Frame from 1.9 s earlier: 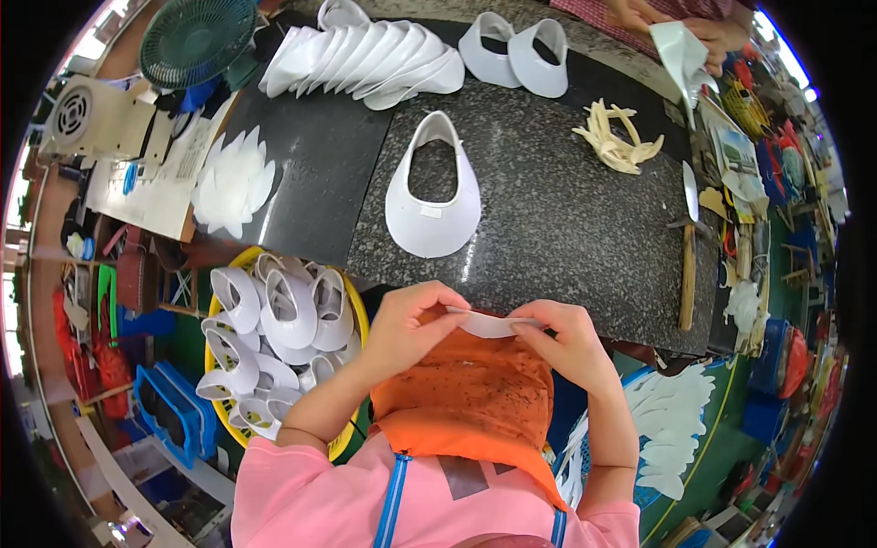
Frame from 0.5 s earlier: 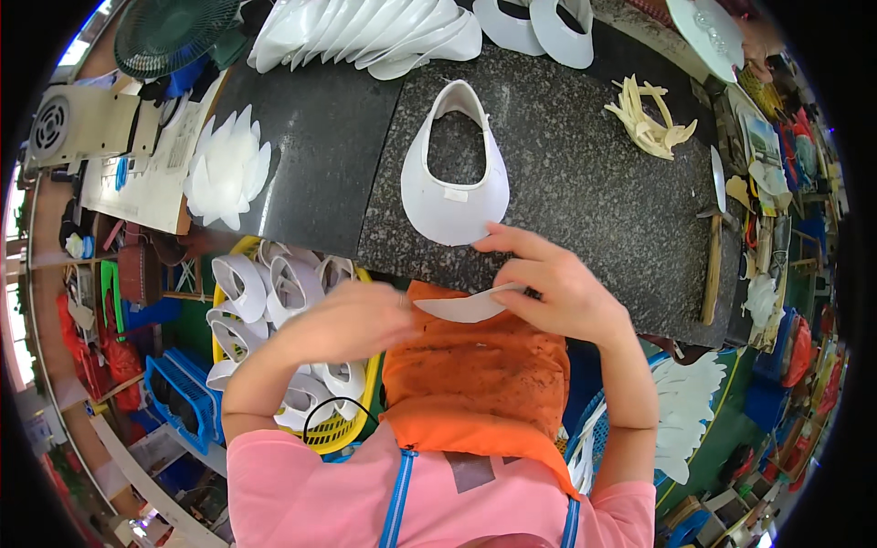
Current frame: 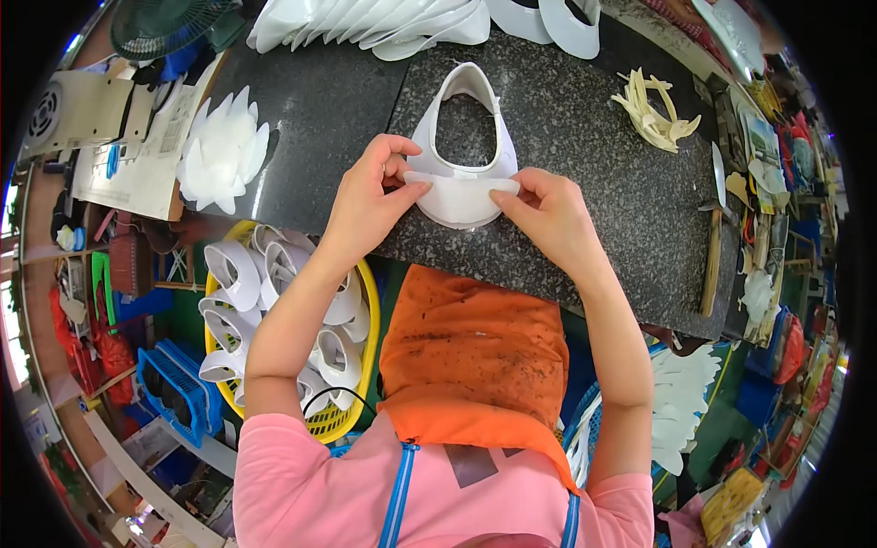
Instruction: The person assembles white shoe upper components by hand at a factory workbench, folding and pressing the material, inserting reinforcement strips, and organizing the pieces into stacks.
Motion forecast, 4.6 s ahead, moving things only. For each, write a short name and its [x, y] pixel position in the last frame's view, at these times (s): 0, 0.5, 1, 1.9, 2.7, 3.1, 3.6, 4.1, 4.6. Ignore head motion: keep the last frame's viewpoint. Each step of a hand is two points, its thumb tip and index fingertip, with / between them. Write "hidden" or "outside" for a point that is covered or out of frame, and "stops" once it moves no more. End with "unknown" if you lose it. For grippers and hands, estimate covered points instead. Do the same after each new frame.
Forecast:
white shoe upper: [463, 162] [463, 162] [469, 166] [390, 123] [425, 143] [549, 241] [577, 259] [575, 262] [551, 270]
long white reinforcement strip: hidden hidden hidden hidden hidden [631, 382] [582, 306] [669, 226] [584, 195]
left hand: [422, 188]/[414, 155] [424, 189]/[415, 162] [437, 182]/[448, 143] [390, 190]/[394, 163] [386, 121]/[403, 128] [500, 228]/[533, 209] [537, 310]/[586, 274] [563, 231]/[591, 179] [531, 235]/[535, 213]
right hand: [501, 200]/[512, 201] [501, 201]/[511, 199] [495, 198]/[505, 198] [539, 223]/[542, 219] [632, 378]/[639, 382] [639, 379]/[636, 380] [613, 332]/[616, 321] [670, 260]/[652, 241] [625, 221]/[596, 216]

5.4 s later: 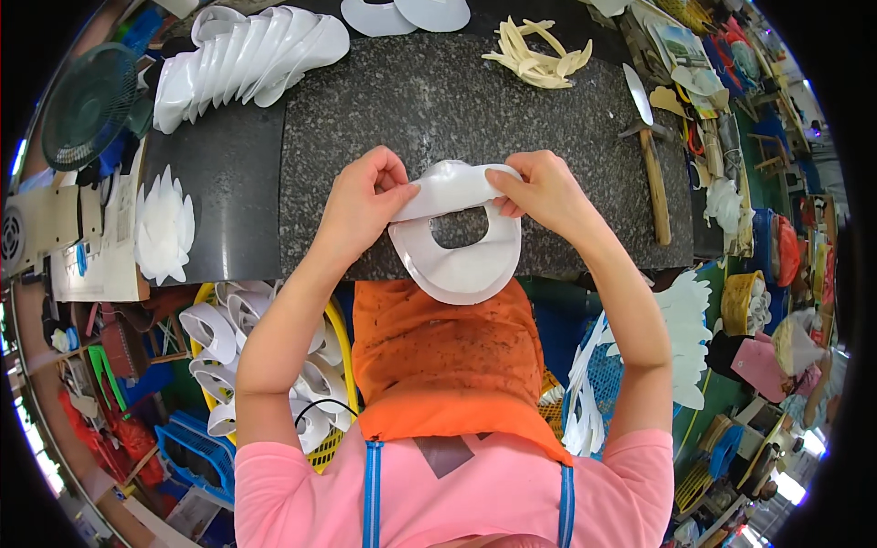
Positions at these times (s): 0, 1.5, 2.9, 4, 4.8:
white shoe upper: [458, 253] [458, 255] [529, 176] [401, 123] [430, 111]
left hand: [412, 190]/[400, 184] [436, 213]/[449, 200] [426, 209]/[474, 189] [455, 179]/[460, 153] [392, 130]/[417, 99]
right hand: [493, 176]/[504, 194] [474, 205]/[479, 197] [582, 82]/[574, 121] [467, 162]/[478, 132] [531, 101]/[517, 106]

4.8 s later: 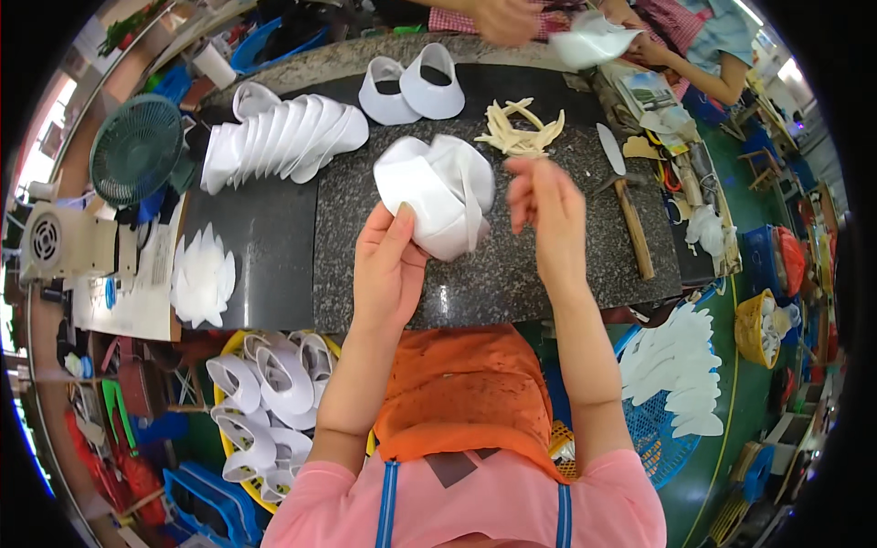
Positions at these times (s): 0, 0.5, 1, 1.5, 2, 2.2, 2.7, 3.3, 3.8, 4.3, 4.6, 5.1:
white shoe upper: [433, 195] [436, 217] [419, 213] [447, 237] [449, 216] [453, 228] [395, 222] [449, 218] stops
bunch of cream strips: [519, 129] [519, 129] [519, 129] [519, 129] [519, 129] [519, 129] [522, 136] [511, 134] [527, 135] [516, 135] [521, 142] [518, 151]
left hand: [405, 211]/[422, 186] [401, 239]/[412, 213] [388, 232]/[398, 203] [418, 238]/[429, 209] [435, 268]/[436, 230] [440, 277]/[440, 244] [419, 278]/[415, 259] [497, 158]/[497, 129] [508, 160]/[498, 155] [503, 169]/[510, 151] [493, 170]/[500, 158] [533, 138]/[542, 124]
right hand: [508, 179]/[499, 184] [504, 193]/[495, 198] [476, 205]/[456, 218] [488, 186]/[487, 190] [486, 192]/[472, 194] [487, 196]/[480, 193] [546, 144]/[543, 139] [528, 144]/[522, 137] [561, 120]/[549, 119] [532, 140]/[532, 136] [585, 121]/[576, 119] [572, 117]/[561, 114]

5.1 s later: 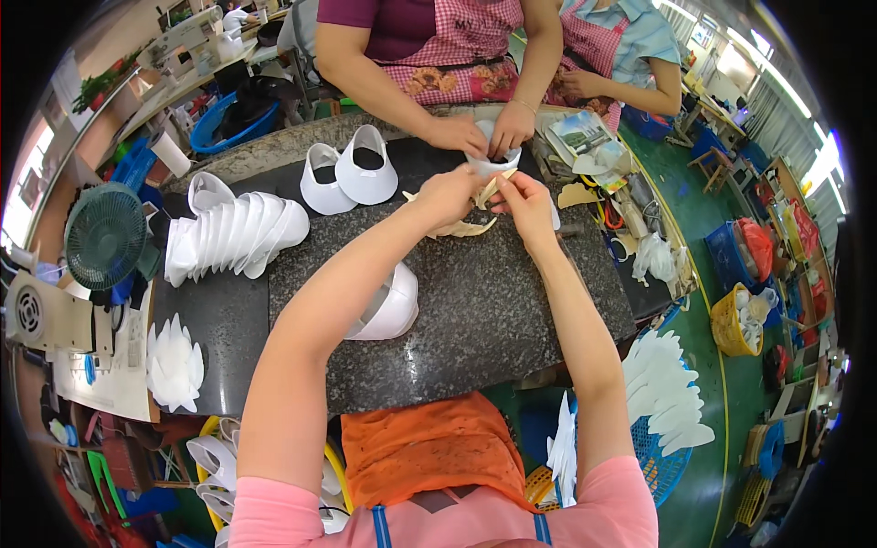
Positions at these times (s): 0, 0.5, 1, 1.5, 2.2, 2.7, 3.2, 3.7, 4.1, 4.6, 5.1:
white shoe upper: [388, 304] [388, 304] [388, 304] [388, 304] [388, 304] [388, 304] [388, 304] [388, 304] [382, 289] [435, 315] [436, 316]
cream leaf-shaped strip: [493, 186] [506, 177] [502, 180] [520, 185] [481, 222] [460, 254] [469, 327] [468, 325] [472, 349] [452, 367] hidden
cream leaf-shaped strip: hidden hidden hidden hidden [497, 225] [512, 278] stops
left hand: [472, 203]/[479, 188] [481, 190]/[481, 187] [482, 201]/[471, 200] [474, 220]/[469, 206] [467, 223]/[456, 222] [448, 274]/[452, 278] [445, 374]/[449, 374] [373, 348]/[360, 322] [411, 355]/[413, 336] [443, 382]/[447, 359] [442, 389]/[448, 364]
right hand: [504, 178]/[495, 176] [509, 173]/[501, 173] [494, 181]/[487, 188] [516, 183]/[506, 178] [485, 232]/[485, 219] [491, 292]/[495, 251] [469, 327]/[434, 330] [467, 330]/[462, 331] [475, 354]/[467, 351] [468, 367]/[463, 361] [450, 344]/[451, 342]

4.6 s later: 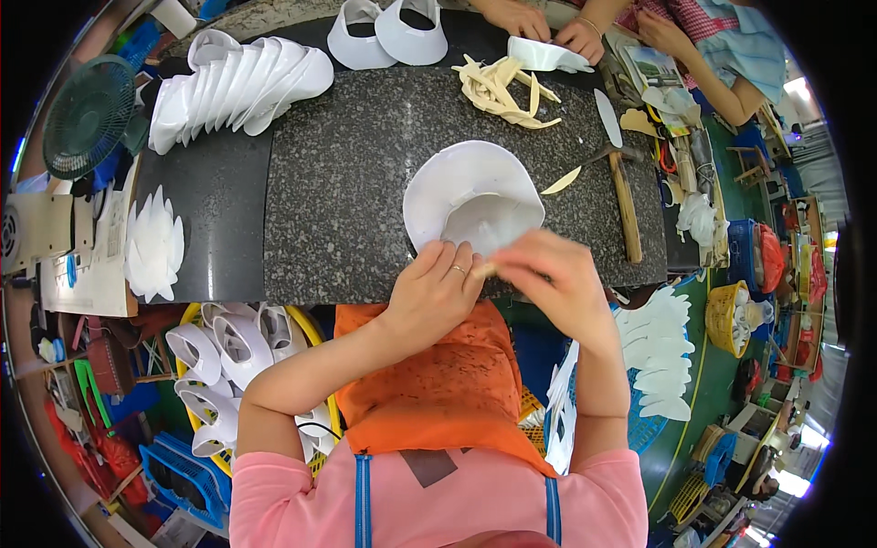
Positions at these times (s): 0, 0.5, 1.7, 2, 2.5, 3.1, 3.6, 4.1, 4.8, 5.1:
white shoe upper: [473, 203] [472, 203] [474, 199] [481, 196] [489, 196] [500, 197] [504, 196] [509, 192] [513, 196] [500, 168]
cream leaf-shaped strip: [485, 269] hidden hidden hidden [479, 237] [491, 231] hidden hidden [507, 226] hidden
left hand: [464, 283]/[474, 257] [461, 290]/[473, 262] [464, 290]/[474, 262] [468, 288]/[482, 262] [478, 284]/[489, 262] [479, 279]/[481, 252] [485, 278]/[487, 252] [499, 272]/[509, 242] [492, 274]/[492, 252] [488, 271]/[492, 250]
right hand: [503, 272]/[499, 263] [480, 240]/[480, 237] [485, 239]/[487, 235] [487, 241]/[487, 234] [501, 234]/[506, 231] [510, 232]/[513, 230] [517, 235]/[521, 228] [527, 231]/[527, 219] [539, 263]/[527, 217] [497, 223]/[493, 206]

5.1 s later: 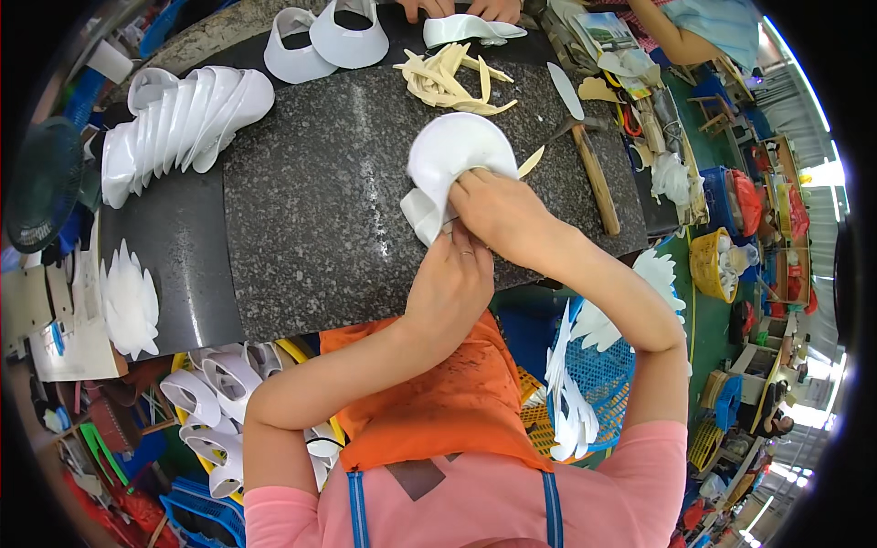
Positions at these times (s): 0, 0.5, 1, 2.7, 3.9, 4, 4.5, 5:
white shoe upper: [456, 162] [452, 168] [463, 198] [376, 243] [298, 180] [324, 198] [339, 226] [373, 226]
left hand: [461, 268]/[462, 246] [458, 268]/[460, 241] [450, 281]/[456, 253] [355, 319]/[362, 290] [324, 262]/[331, 229] [334, 271]/[339, 240] [333, 288]/[344, 264] [362, 296]/[377, 263]
right hand: [462, 219]/[455, 201] [469, 229]/[462, 220] [480, 253]/[468, 239] [414, 295]/[395, 271] [354, 199]/[355, 182] [365, 214]/[367, 199] [392, 267]/[385, 262] [382, 223]/[386, 198]

